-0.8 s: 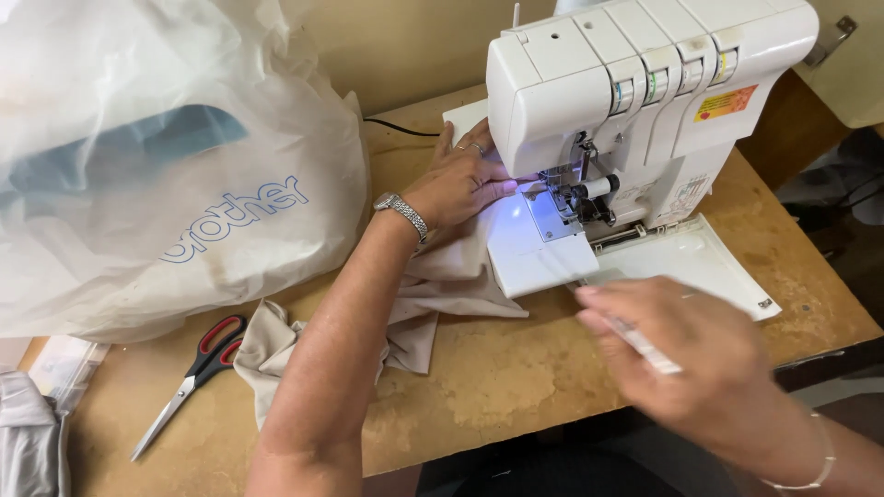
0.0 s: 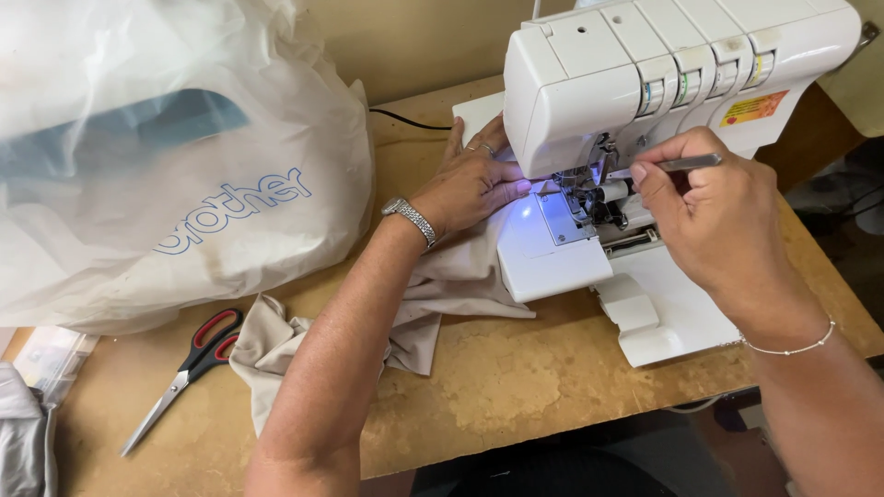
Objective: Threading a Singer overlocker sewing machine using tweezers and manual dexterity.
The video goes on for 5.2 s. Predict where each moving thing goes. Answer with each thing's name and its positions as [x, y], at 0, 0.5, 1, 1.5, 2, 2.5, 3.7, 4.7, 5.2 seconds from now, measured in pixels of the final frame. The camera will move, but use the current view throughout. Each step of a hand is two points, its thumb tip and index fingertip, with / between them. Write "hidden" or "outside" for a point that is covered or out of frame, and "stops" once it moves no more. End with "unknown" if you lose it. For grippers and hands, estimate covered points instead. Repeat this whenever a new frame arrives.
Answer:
metal tweezers: [663, 167] [652, 178] hidden hidden hidden hidden hidden [719, 345] [777, 309]
beige fabric scrap: [412, 306] [419, 295] [325, 337] [309, 358] [363, 341] [363, 341] [363, 341] [351, 358] [413, 351]
white overlocker front cover: [670, 301] [670, 301] [670, 301] [758, 337] [807, 314] [724, 221] [691, 202] stops
left hand: [528, 187]/[537, 197] [514, 163]/[520, 157] [456, 132]/[465, 114] [431, 299]/[411, 277] [493, 412]/[488, 411] [490, 416]/[486, 414] [602, 303]/[596, 300] [466, 282]/[468, 285] [542, 223]/[546, 228]
right hand: [641, 165]/[647, 166] [626, 176]/[630, 171] [867, 307]/[859, 285] [736, 356]/[750, 303] [775, 284]/[787, 271] [718, 184]/[802, 151] [600, 273]/[599, 273] [682, 310]/[669, 295] [719, 296]/[741, 255]

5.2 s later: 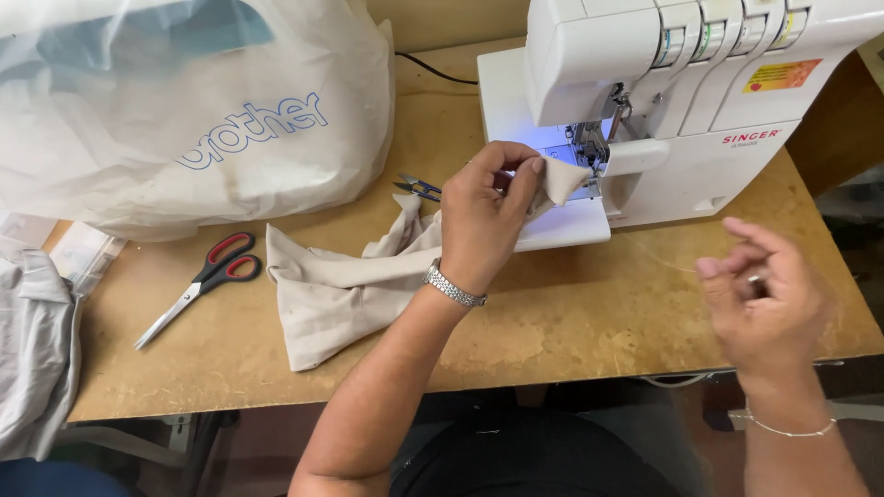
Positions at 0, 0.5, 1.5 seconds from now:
metal tweezers: [756, 282] [726, 275] [656, 257]
left hand: [532, 165]/[536, 171] [432, 180]/[422, 202] [537, 180]/[530, 194]
right hand: [701, 264]/[732, 227] [756, 267]/[740, 261] [639, 262]/[647, 242]

